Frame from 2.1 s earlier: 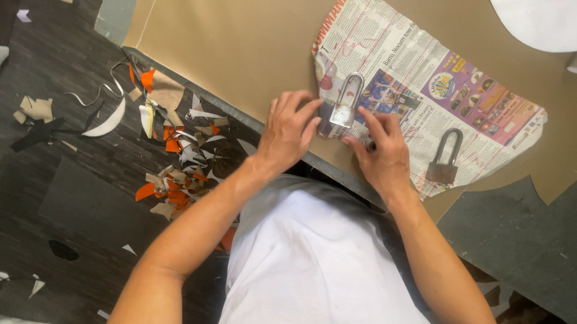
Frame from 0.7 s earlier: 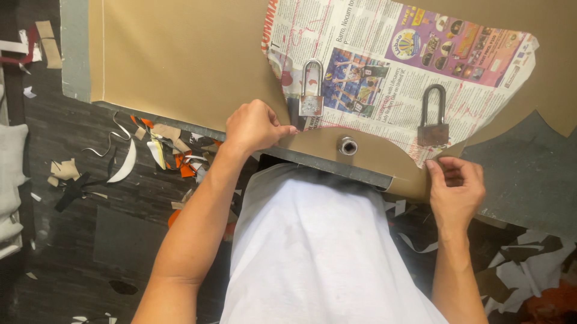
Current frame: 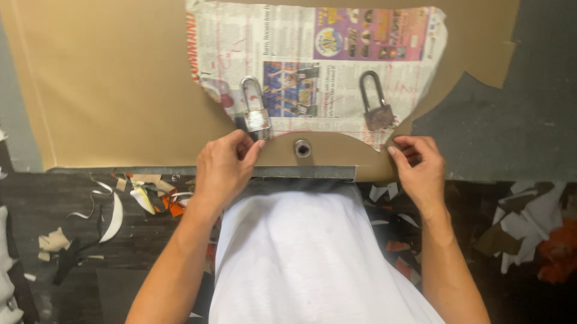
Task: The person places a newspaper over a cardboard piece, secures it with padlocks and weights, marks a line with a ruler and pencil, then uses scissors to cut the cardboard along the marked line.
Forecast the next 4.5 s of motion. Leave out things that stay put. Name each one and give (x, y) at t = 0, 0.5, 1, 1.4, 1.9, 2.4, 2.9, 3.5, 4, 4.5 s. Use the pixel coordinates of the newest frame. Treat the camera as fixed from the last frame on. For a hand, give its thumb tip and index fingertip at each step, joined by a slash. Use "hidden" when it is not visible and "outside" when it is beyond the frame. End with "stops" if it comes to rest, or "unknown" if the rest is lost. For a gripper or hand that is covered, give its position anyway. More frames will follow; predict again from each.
newspaper pattern: (316, 70) (335, 70) (339, 65) (339, 66) (333, 61) (331, 60) (332, 56) (318, 69) (322, 76) (322, 76)
left hand: (266, 145)/(253, 149) (323, 134)/(316, 110) (426, 106)/(442, 91) (419, 104)/(444, 92) (419, 102)/(445, 90) (419, 101)/(445, 89) (420, 99)/(449, 86) (437, 89)/(466, 51) (446, 92)/(475, 39) (444, 96)/(474, 47)
right hand: (392, 149)/(398, 140) (407, 144)/(403, 142) (395, 144)/(390, 159) (400, 143)/(402, 145) (398, 139)/(391, 155) (396, 138)/(390, 152) (398, 139)/(398, 158) (395, 162)/(398, 176) (482, 104)/(478, 105) (465, 38)/(472, 27)

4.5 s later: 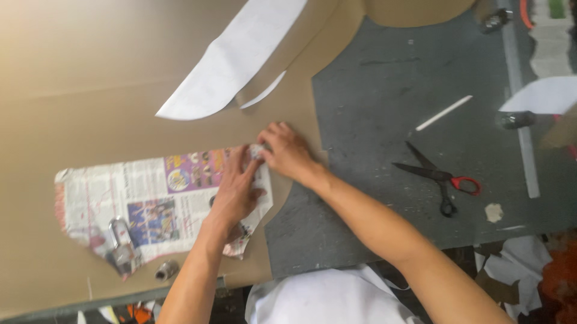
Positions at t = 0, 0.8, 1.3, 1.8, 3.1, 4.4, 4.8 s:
slim steel socket: (167, 270) (167, 270) (167, 270) (167, 270) (167, 270) (157, 244) (133, 179)
wide chrome socket: (495, 21) (495, 21) (494, 12) (431, 39) (242, 125) stops
dark steel socket: (518, 120) (518, 120) (518, 120) hidden (493, 105) (237, 158) (237, 158)
left hand: (261, 194)/(263, 158) (270, 186)/(267, 153) (272, 190)/(271, 151) (254, 187)/(241, 123) (248, 187)/(230, 164) (98, 210)/(84, 195) (97, 210)/(77, 195)
right hand: (261, 151)/(263, 143) (269, 137)/(267, 130) (462, 24)/outside (410, 56)/(421, 35) (482, 109)/(504, 96) (154, 247)/(129, 241) (125, 188)/(111, 176)

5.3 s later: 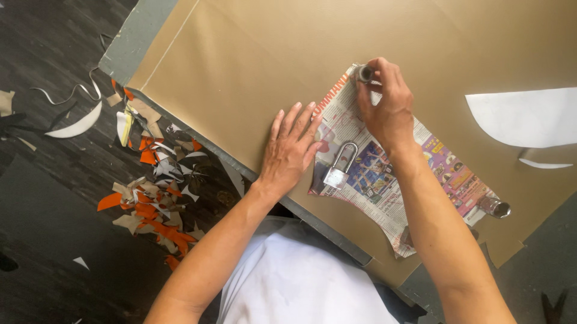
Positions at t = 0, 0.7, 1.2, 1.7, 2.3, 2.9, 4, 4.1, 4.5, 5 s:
newspaper pattern: (392, 171) (392, 171) (392, 171) (392, 171) (419, 180) (420, 176) (415, 175) (415, 175) (416, 174) (410, 174)
silver padlock: (339, 171) (347, 178) (354, 173) stops
slim steel socket: (364, 74) (377, 67) stops
left hand: (319, 145)/(318, 115) (326, 171)/(329, 120) (323, 192)/(337, 148) (328, 200)/(351, 157) (340, 198)/(350, 155) (332, 193)/(352, 153) (333, 194)/(328, 177) (332, 195)/(328, 180) (339, 198)/(327, 187) (337, 194)/(324, 200)
right hand: (360, 81)/(370, 64) (343, 199)/(351, 176) (383, 226)/(392, 212) (422, 272)/(425, 270) (417, 261)/(423, 267) (409, 267)/(420, 268) stops

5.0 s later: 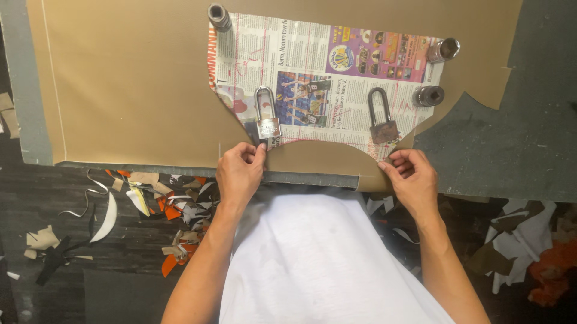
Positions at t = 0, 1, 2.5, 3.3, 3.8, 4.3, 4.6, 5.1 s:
newspaper pattern: (325, 83) (327, 83) (522, 101) stops
long metal ruler: hidden hidden outside hidden hidden hidden outside (545, 93)
white pencil: hidden hidden outside hidden hidden hidden outside (539, 247)
left hand: (264, 145)/(260, 158) (259, 153)/(251, 167) (258, 150)/(254, 159) (404, 203)/(404, 192) (394, 196)/(410, 166) (409, 190)/(416, 170) (457, 125)/(467, 105) outside
right hand: (381, 164)/(391, 157) (382, 163)/(392, 156) (544, 160)/(548, 156) unknown

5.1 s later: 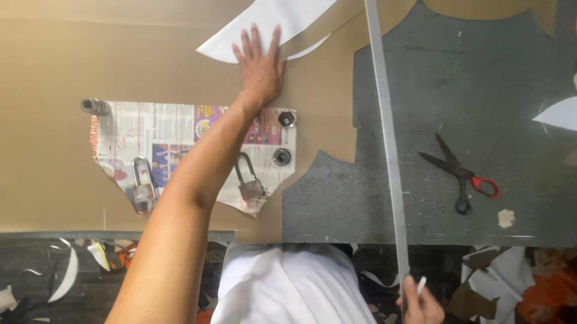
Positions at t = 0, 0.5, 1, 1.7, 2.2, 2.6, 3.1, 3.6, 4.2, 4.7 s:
long metal ruler: (388, 135) (339, 167) (325, 174) (321, 147) (322, 151) (325, 162) (323, 138) (328, 119) (322, 146) (325, 147)
white pencil: (421, 286) (348, 314) (331, 316) (324, 305) (326, 303) (327, 304) (322, 296) (333, 259) (334, 251) (336, 254)
white leaf-shaped cut piece: (266, 22) hidden hidden hidden hidden hidden outside stops
left hand: (285, 59)/(278, 24) (317, 63)/(315, 47) (302, 124)/(314, 95) (295, 114)/(304, 115) (293, 114)/(297, 111) (300, 112)/(328, 80) (301, 107)/(323, 77) (306, 107)/(327, 77) (303, 113)/(323, 83) (305, 114)/(325, 84)
right hand: (408, 279)/(403, 285) (338, 308)/(337, 314) (323, 307)/(321, 319) (316, 296)/(313, 303) (318, 294)/(316, 301) (317, 293)/(313, 303) (313, 286)/(313, 290) (325, 254)/(327, 251) (325, 242)/(324, 243) (328, 244)/(324, 247)

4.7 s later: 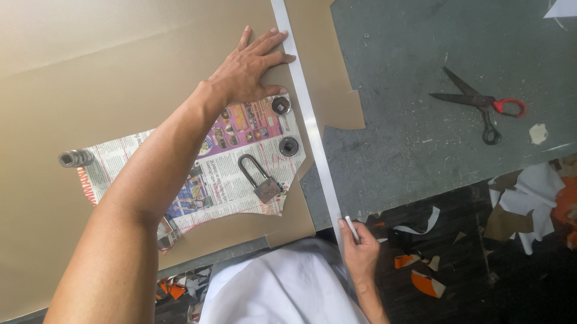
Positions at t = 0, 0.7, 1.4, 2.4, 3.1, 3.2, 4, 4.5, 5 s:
long metal ruler: (310, 121) (302, 108) (299, 81) (310, 121) (315, 129) (315, 129) (298, 87) (306, 108) (314, 96)
white pencil: (352, 230) (347, 226) (348, 220) (352, 223) (369, 179) (358, 166) (310, 115) (335, 213) (382, 268)
left hand: (282, 97)/(294, 60) (279, 92)/(291, 55) (282, 85)/(289, 48) (282, 93)/(293, 57) (283, 91)/(293, 57) (283, 94)/(293, 57) (280, 95)/(289, 57) (280, 92)/(290, 56) (280, 80)/(293, 42)
right hand: (342, 224)/(340, 227) (337, 221)/(337, 224) (339, 214)/(339, 220) (342, 218)/(342, 222) (383, 169)/(356, 167) (364, 151)/(341, 161) (299, 105)/(296, 95) (326, 202)/(323, 188) (373, 256)/(373, 254)

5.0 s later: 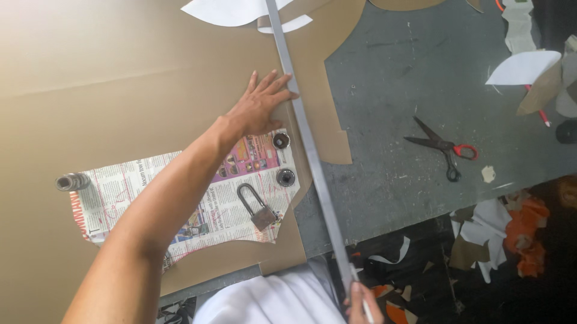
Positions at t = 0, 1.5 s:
long metal ruler: (307, 140) (127, 163)
white pencil: (363, 302) (286, 120)
left hand: (283, 127)/(297, 97) (15, 220)/outside
right hand: (355, 290)/(354, 288) (277, 135)/(271, 124)

